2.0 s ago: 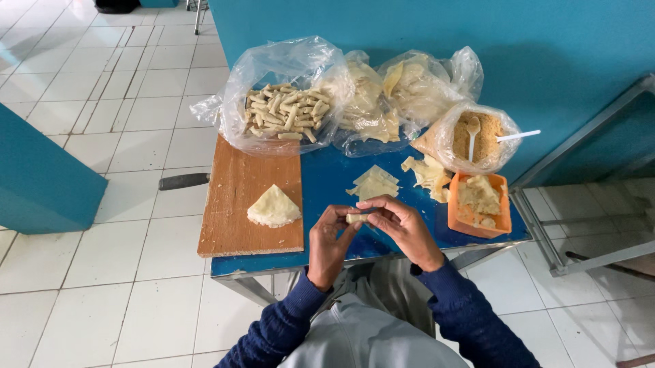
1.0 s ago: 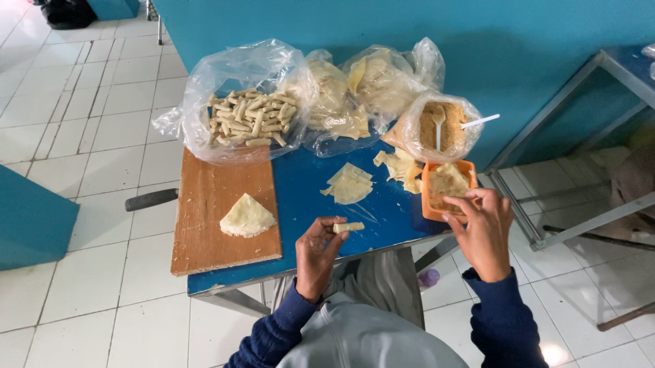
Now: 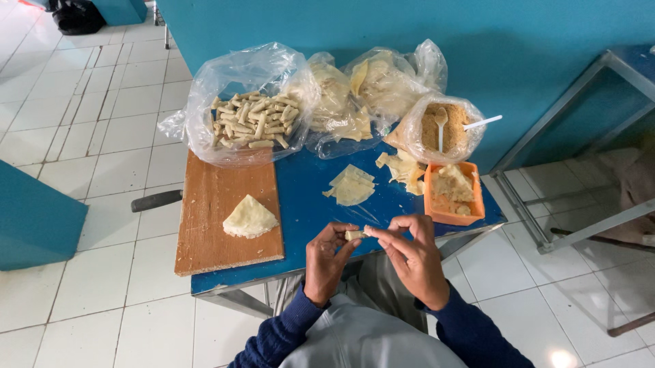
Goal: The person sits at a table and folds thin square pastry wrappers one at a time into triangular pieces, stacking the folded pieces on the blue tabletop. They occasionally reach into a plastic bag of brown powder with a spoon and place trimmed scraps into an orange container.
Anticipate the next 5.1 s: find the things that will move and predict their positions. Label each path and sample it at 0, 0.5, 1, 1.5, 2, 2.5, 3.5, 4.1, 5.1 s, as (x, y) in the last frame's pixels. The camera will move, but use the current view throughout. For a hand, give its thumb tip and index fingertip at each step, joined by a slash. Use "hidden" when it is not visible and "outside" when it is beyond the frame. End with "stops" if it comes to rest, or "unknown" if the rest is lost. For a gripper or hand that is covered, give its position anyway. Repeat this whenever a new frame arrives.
thin pastry wrapper: (351, 186) (351, 186) (351, 186) (351, 186) (351, 186) (349, 185) (357, 184) (383, 187) (355, 225)
small white plastic spoon: (441, 127) (441, 127) (441, 127) (441, 127) (441, 127) (441, 127) (437, 119) (440, 116) (441, 145)
left hand: (360, 240)/(356, 229) (359, 245)/(353, 233) (347, 252)/(336, 234) (196, 249)/(169, 234) (187, 245)/(181, 232) (334, 206)/(323, 188) (342, 171)/(337, 167) (374, 178)/(367, 171) (338, 235)/(330, 212)
right hand: (381, 242)/(371, 229) (377, 248)/(366, 237) (351, 242)/(350, 220) (267, 120)/(265, 91) (363, 176)/(348, 160) (373, 199)/(355, 182) (435, 124)/(450, 125) (442, 118)/(451, 118) (451, 151)/(451, 149)

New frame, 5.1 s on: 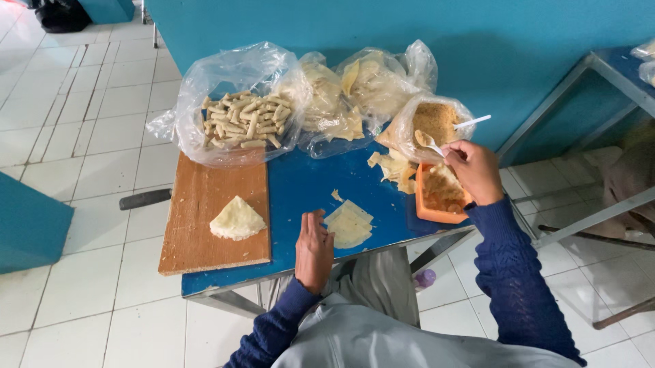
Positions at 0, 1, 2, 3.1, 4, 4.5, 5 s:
small white plastic spoon: (432, 144) (357, 235) (428, 138) stops
left hand: (331, 234)/(323, 212) (330, 239)/(328, 238) (344, 250)/(338, 235) (345, 255)/(338, 234) (340, 229)/(340, 227) (336, 233)/(341, 231) (335, 234)/(340, 232)
right hand: (442, 150)/(442, 149) (381, 240)/(377, 232) (382, 217)/(378, 213) (369, 238)/(362, 227) (355, 228)/(354, 224) (351, 241)/(351, 230) (347, 239)/(352, 230)

